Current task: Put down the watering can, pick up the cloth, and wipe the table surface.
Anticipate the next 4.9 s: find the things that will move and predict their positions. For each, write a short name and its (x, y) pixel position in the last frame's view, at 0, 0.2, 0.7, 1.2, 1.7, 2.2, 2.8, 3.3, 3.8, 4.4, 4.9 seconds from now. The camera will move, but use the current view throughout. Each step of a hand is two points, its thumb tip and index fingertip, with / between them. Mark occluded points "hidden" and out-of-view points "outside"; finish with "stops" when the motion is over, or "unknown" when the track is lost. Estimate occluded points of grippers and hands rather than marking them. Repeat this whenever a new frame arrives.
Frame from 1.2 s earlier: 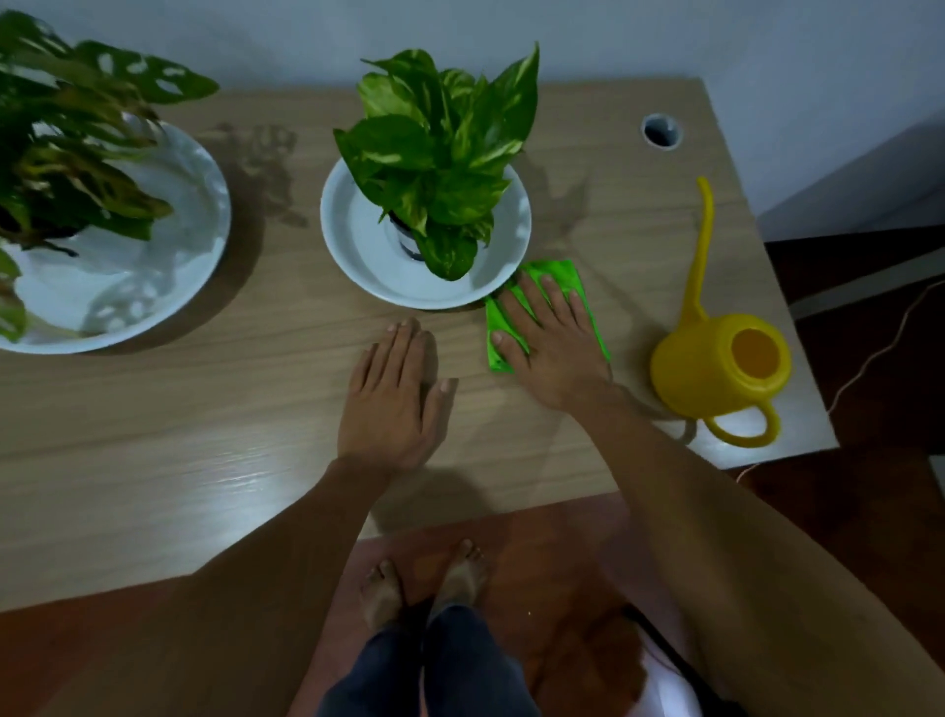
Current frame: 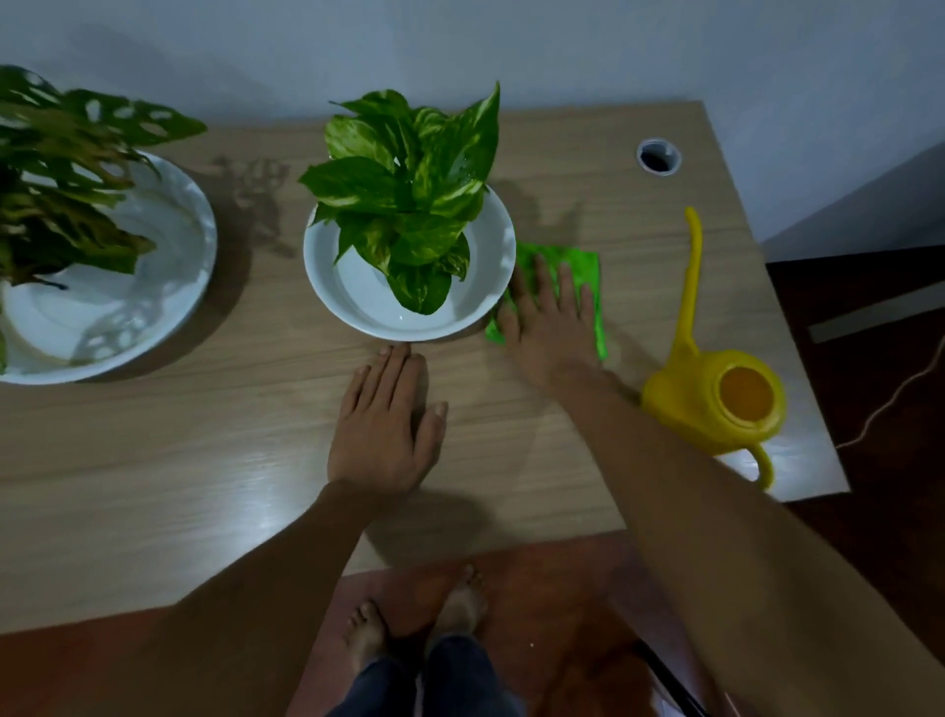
green cloth: (551, 300) (556, 310) (519, 354) (330, 416) (244, 502) (356, 501) (514, 442) (518, 442) (533, 439) stops
left hand: (435, 405)/(412, 357) (434, 405)/(411, 357) (341, 418)/(303, 375) (168, 490)/(135, 449) (51, 463)/(115, 461) (260, 508)/(252, 519) (453, 443)/(460, 439) (436, 423)/(424, 432) (223, 456)/(224, 452) (196, 480)/(175, 423) (206, 479)/(177, 426)
right hand: (508, 306)/(521, 267) (511, 316)/(528, 276) (461, 350)/(499, 318) (253, 448)/(276, 391) (199, 497)/(174, 531) (369, 434)/(320, 471) (571, 424)/(562, 426) (584, 389)/(593, 370) (408, 423)/(400, 421) (339, 452)/(363, 400) (345, 451)/(365, 395)

